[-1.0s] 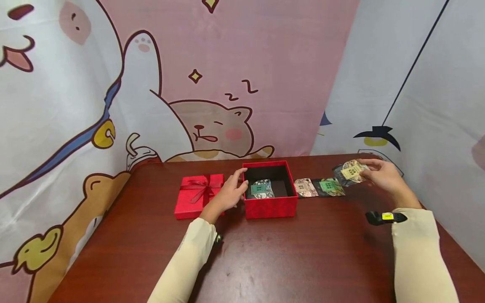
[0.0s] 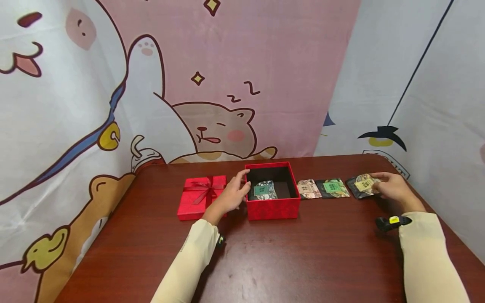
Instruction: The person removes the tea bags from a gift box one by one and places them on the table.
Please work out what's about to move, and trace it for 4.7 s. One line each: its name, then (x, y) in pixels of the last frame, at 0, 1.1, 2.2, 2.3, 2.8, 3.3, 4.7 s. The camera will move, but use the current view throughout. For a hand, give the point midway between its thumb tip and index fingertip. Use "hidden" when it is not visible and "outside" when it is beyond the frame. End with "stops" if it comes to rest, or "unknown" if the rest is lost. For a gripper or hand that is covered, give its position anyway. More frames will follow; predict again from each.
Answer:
right hand: (379, 182) (387, 180) (355, 167) (352, 166) (333, 163) (315, 159) (271, 172)

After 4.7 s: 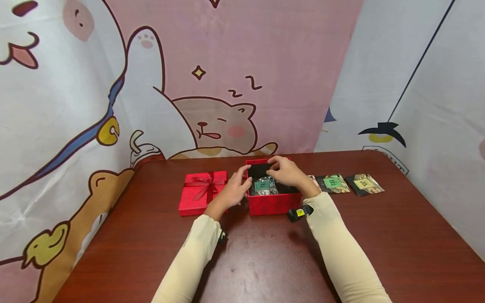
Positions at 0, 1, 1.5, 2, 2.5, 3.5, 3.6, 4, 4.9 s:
teal-label tea bag: (265, 186) (265, 186) (264, 185) (262, 182) (261, 181) (276, 171) (279, 170) (291, 170) (317, 174)
right hand: (273, 168) (271, 172) (271, 170) (266, 175) (266, 177) (286, 165) (289, 165) (303, 163) (331, 169)

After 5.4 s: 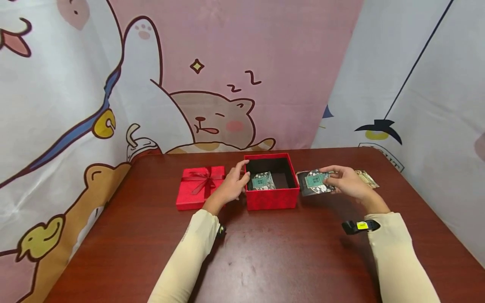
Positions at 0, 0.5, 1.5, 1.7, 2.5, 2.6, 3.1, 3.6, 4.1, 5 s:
teal-label tea bag: (315, 182) (313, 192) (311, 197) stops
right hand: (327, 177) (321, 187) (323, 186) (326, 185) (318, 175) (317, 173) (303, 164) (283, 163) (272, 165) (268, 167)

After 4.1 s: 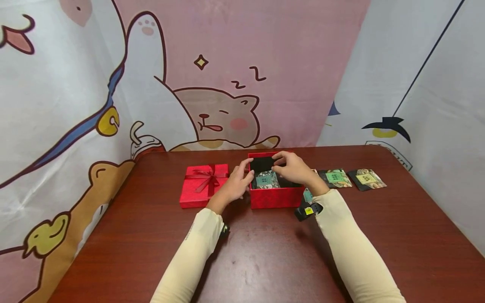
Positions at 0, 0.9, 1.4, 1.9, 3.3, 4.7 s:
teal-label tea bag: (267, 180) (267, 180) (265, 181) (264, 178) (271, 168) (306, 166)
right hand: (277, 164) (273, 165) (272, 167) (271, 167) (281, 163) (319, 161)

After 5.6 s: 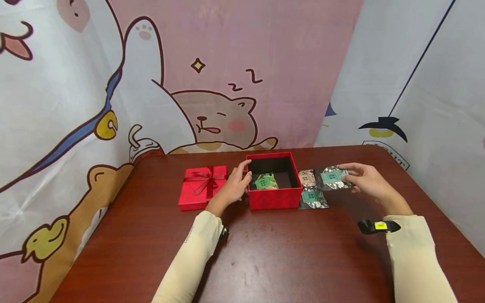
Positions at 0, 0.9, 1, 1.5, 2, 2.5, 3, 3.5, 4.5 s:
teal-label tea bag: (332, 178) (343, 193) (343, 193) (345, 198) stops
right hand: (347, 172) (357, 187) (357, 187) (359, 190) (359, 191) (362, 187) (358, 177) (348, 168) (311, 156)

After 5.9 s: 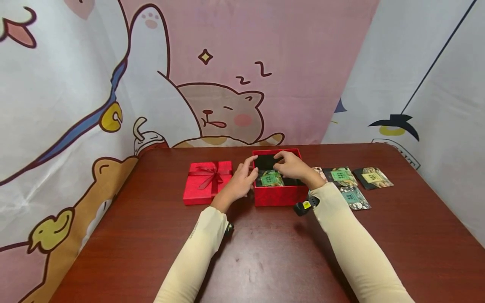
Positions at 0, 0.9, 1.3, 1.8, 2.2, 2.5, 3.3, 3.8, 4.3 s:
green-label tea bag: (271, 178) (270, 179) (269, 176) (268, 174) (268, 172) (271, 169) (296, 163) (324, 165) (349, 172)
right hand: (280, 162) (278, 168) (275, 169) (274, 171) (276, 168) (278, 165) (309, 159) (341, 160) (368, 166)

